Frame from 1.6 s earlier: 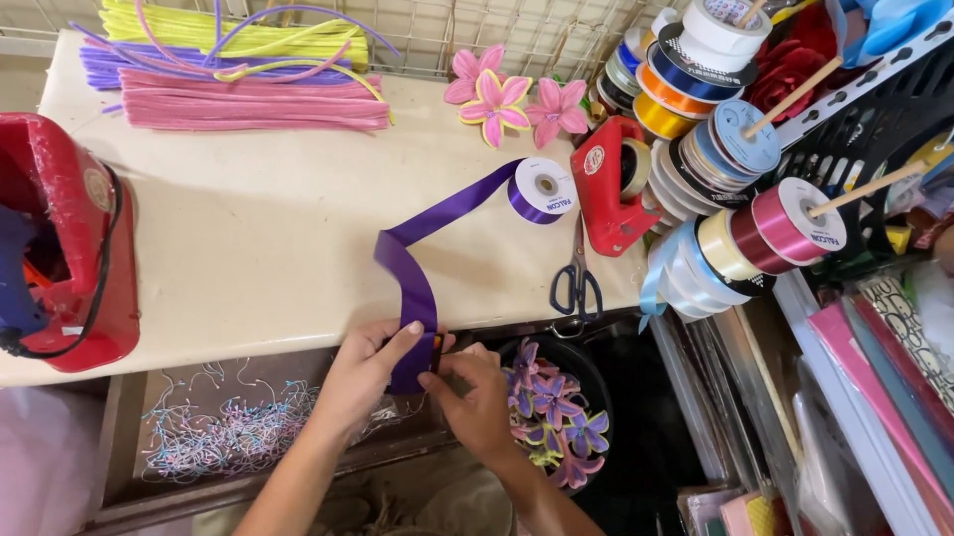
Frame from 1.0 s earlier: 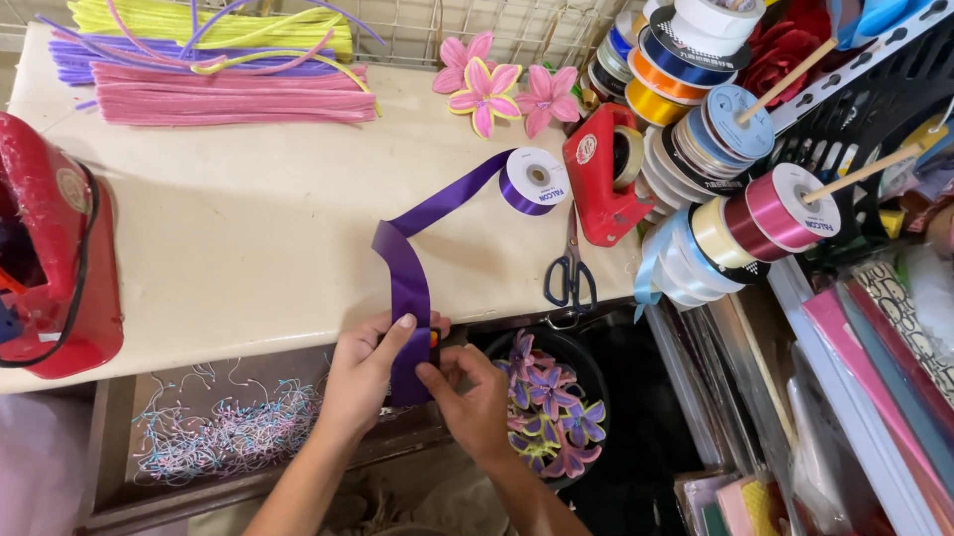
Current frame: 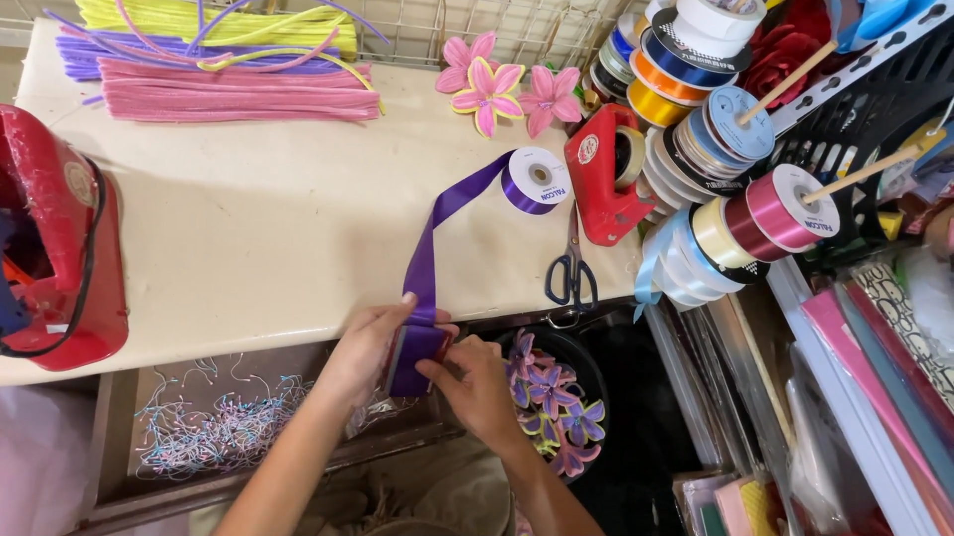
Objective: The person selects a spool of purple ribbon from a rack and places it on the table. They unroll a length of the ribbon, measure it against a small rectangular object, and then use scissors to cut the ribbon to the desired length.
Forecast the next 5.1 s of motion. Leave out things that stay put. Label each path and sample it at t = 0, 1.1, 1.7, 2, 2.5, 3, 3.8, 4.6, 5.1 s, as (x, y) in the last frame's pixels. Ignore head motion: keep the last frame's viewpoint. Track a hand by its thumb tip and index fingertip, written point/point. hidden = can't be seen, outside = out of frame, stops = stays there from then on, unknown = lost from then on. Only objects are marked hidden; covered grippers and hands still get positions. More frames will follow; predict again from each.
small red card wrapped in purple ribbon: (417, 360) (418, 371) (448, 340) (459, 347) (465, 348) (439, 373) (397, 363) (414, 350) (414, 352)
left hand: (421, 294)/(445, 313) (437, 298)/(453, 312) (444, 291)/(457, 304) (484, 297)/(487, 309) (479, 298)/(489, 306) (456, 320)/(467, 330) (381, 308)/(395, 299) (418, 310)/(438, 316) (424, 302)/(446, 308)
right hand: (420, 358)/(438, 380) (446, 348)/(449, 330) (449, 345)/(467, 368) (460, 347)/(472, 371) (465, 349)/(477, 376) (547, 205)/(538, 208) (438, 323)/(424, 325) (419, 356)/(430, 355) (413, 362)/(434, 372)

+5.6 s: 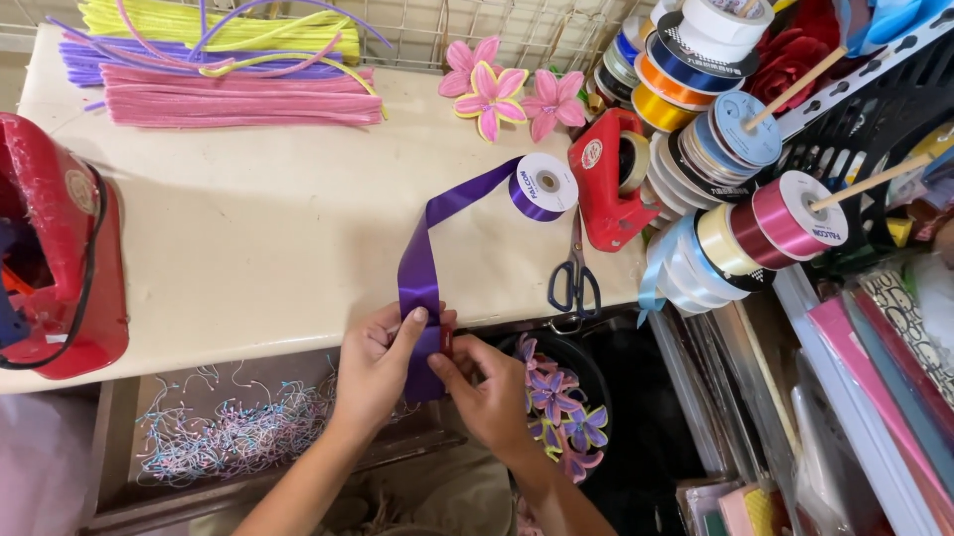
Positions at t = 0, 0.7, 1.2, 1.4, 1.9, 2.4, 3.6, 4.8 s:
small red card wrapped in purple ribbon: (426, 362) (426, 371) (435, 377) (437, 348) (444, 361) (446, 365) (471, 355) (476, 347)
left hand: (423, 307)/(448, 309) (429, 315)/(447, 315) (451, 327)/(460, 332) (438, 301)/(455, 327) (454, 308)/(476, 318) (455, 304)/(479, 320) (489, 303)/(503, 311) (497, 303)/(505, 310)
right hand: (432, 357)/(435, 357) (431, 359)/(439, 370) (448, 360)/(434, 361) (440, 365)/(449, 366) (448, 362)/(450, 358) (461, 355)/(460, 367) (473, 357)/(473, 369) (474, 358)/(480, 360)

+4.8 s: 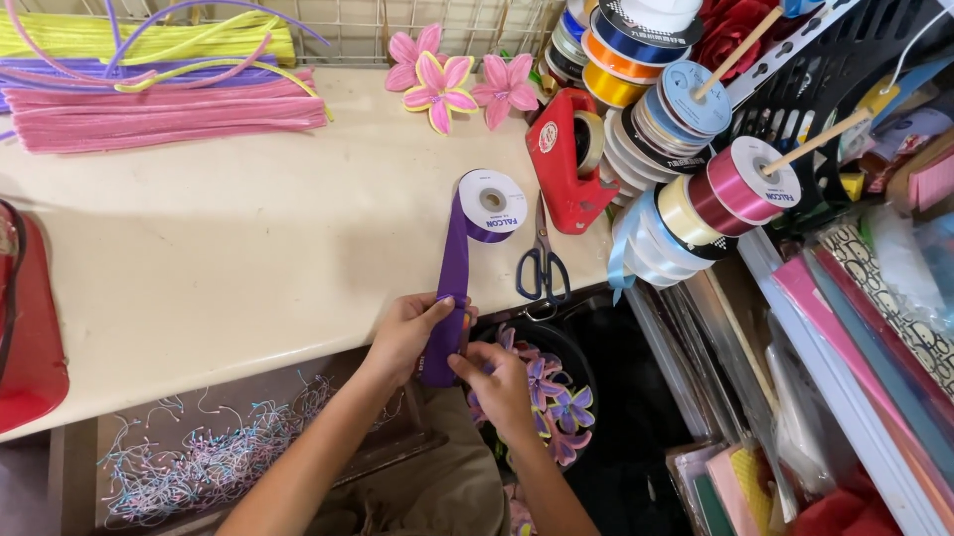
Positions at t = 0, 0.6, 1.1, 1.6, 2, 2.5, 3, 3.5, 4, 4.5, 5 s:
small red card wrapped in purple ribbon: (444, 345) (438, 319) (331, 291) (280, 275) (294, 276) (324, 275) (335, 283) (354, 291) (362, 305) stops
dark-handled scissors: (543, 258) (543, 258) (539, 247) (522, 292) (383, 409) (403, 388) (418, 384) (419, 367) (405, 371) (402, 364) (400, 363)
left hand: (459, 299)/(469, 304) (384, 270)/(426, 276) (286, 238)/(334, 287) (249, 227)/(273, 260) (244, 225)/(290, 270) (270, 228)/(302, 279) (290, 225)/(307, 283) (323, 242)/(338, 297) (330, 258)/(341, 309) (337, 268)/(343, 317) (337, 269)/(346, 319)
right hand: (444, 356)/(450, 358) (446, 319)/(447, 317) (538, 265)/(557, 263) (507, 329)/(522, 319) (384, 474)/(385, 439) (425, 416)/(392, 429) (452, 404)/(411, 445) (455, 381)/(405, 423) (412, 387)/(397, 422) (412, 377)/(389, 413) (406, 374)/(385, 412)

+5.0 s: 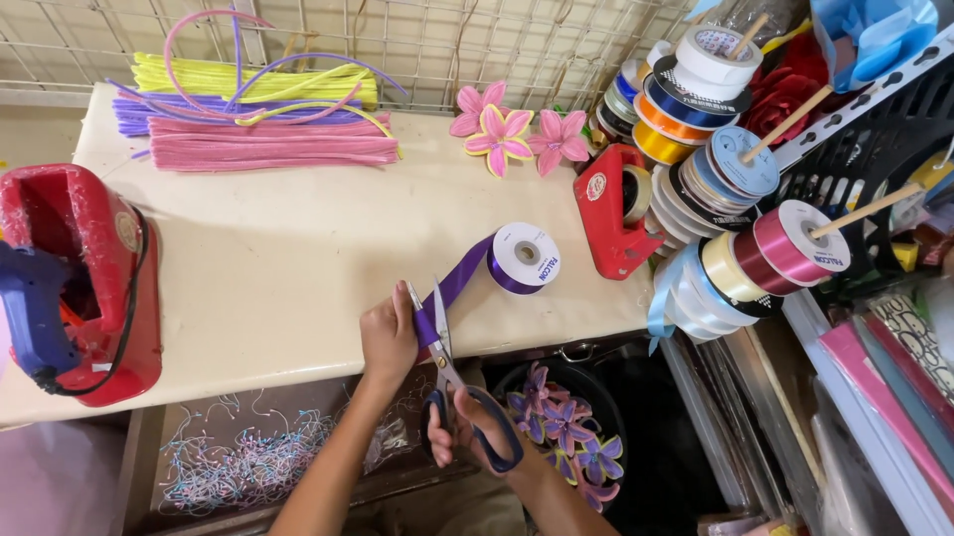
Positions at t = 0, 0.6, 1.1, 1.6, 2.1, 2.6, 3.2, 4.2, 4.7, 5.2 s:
small red card wrapped in purple ribbon: (422, 329) (412, 330) (413, 329) (412, 328) (412, 328) (434, 327) (412, 274) (388, 254) (362, 259) (387, 284)
dark-handled scissors: (452, 380) (440, 379) (437, 373) (439, 366) (441, 363) (469, 295) (508, 247) (431, 258) (418, 381) (448, 374)
left hand: (401, 288)/(403, 335) (389, 289)/(390, 332) (394, 289)/(398, 331) (392, 286)/(397, 329) (392, 287)/(394, 328) (423, 282)/(418, 313) (406, 266)/(404, 261) (352, 225)/(392, 266) (325, 223)/(358, 266) (357, 248)/(375, 279)
right hand: (457, 390)/(433, 426) (430, 397)/(431, 431) (434, 390)/(427, 423) (445, 381)/(429, 416) (440, 380)/(438, 414) (437, 325)/(463, 321) (467, 259)/(487, 266) (391, 276)/(423, 279) (410, 409)/(406, 405) (468, 401)/(428, 425)

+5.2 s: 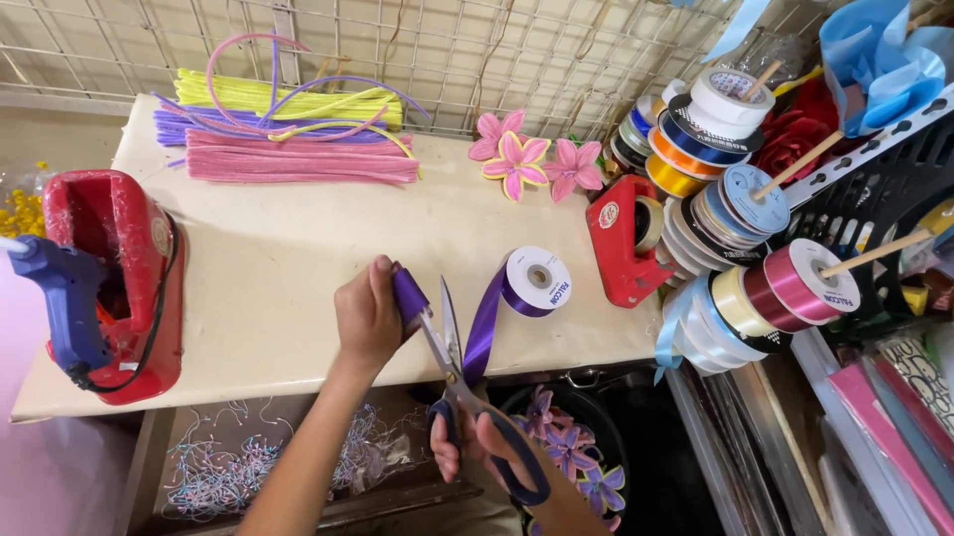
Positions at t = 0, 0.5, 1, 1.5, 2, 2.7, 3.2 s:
purple ribbon spool: (535, 281) (535, 281) (535, 281) (535, 281) (535, 281) (543, 274) (560, 262)
small red card wrapped in purple ribbon: (407, 301) (422, 327) (419, 329) (418, 333) (411, 326) (367, 335) (378, 344)
dark-handled scissors: (462, 393) (463, 389) (453, 383) (447, 378) (451, 369) (505, 284) (549, 265)
left hand: (382, 265)/(396, 295) (398, 293)/(405, 321) (399, 301)/(403, 330) (399, 305)/(398, 332) (390, 301)/(394, 323) (347, 306)/(375, 351) (374, 304)/(386, 348)
right hand: (482, 421)/(439, 443) (481, 415)/(444, 445) (470, 407)/(437, 439) (459, 400)/(434, 435) (462, 396)/(447, 424) (514, 315)/(531, 298) (554, 293)/(569, 278)

